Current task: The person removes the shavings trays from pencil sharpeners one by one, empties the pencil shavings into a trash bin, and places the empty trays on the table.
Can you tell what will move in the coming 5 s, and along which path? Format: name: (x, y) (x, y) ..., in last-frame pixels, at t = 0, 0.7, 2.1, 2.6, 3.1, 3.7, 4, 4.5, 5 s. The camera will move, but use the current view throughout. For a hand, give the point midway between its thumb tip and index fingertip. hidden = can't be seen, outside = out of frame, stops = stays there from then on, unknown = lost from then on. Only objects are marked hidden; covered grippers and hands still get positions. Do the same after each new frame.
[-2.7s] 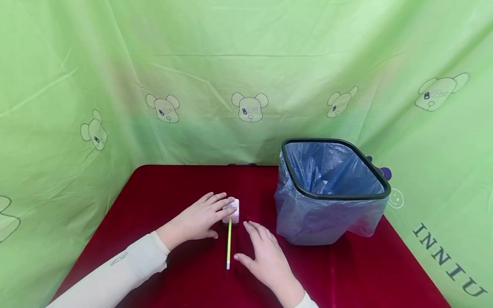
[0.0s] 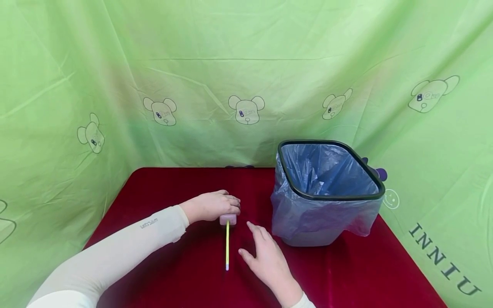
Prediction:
pink pencil sharpener with yellow pencil: (228, 216) (224, 215) (220, 213) (218, 213) (216, 213) (214, 213) stops
left hand: (235, 213) (230, 213) (224, 215) (223, 214) (223, 215) (221, 214) stops

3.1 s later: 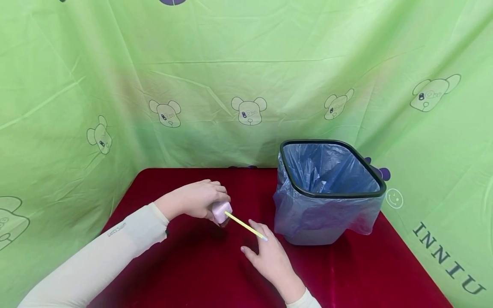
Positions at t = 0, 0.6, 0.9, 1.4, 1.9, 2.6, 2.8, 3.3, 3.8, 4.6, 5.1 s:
right hand: (251, 236) (251, 237) (250, 236) (250, 236) (247, 235) (244, 234) (242, 232) (238, 229) (235, 226) (229, 224) (229, 221)

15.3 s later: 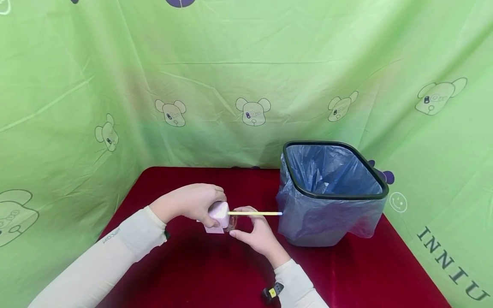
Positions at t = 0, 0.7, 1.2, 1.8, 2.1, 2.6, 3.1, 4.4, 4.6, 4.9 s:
pink pencil sharpener with yellow pencil: (216, 216) (214, 214) (212, 214) (212, 213) (212, 213) (210, 206) (213, 206) (215, 213) stops
clear plastic shavings tray: (231, 222) (231, 222) (230, 222) (230, 222) (231, 222) (237, 217) (240, 219) stops
right hand: (237, 223) (240, 222) (240, 222) (241, 222) (243, 223) (249, 219) (252, 221) stops

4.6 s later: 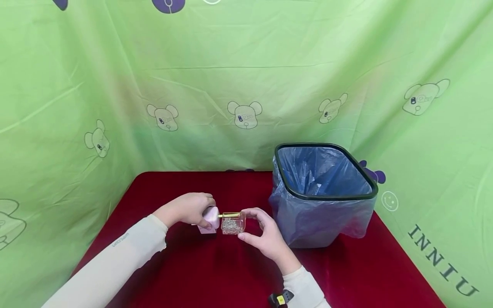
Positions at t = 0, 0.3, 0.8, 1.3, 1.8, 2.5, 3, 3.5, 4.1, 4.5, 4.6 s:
clear plastic shavings tray: (233, 223) (234, 222) (233, 222) (232, 222) (232, 221) (232, 219) (232, 216) (230, 214) (229, 213) (229, 210) (229, 209)
right hand: (245, 225) (246, 224) (245, 224) (244, 224) (244, 223) (245, 222) (245, 219) (243, 216) (242, 216) (242, 212) (242, 212)

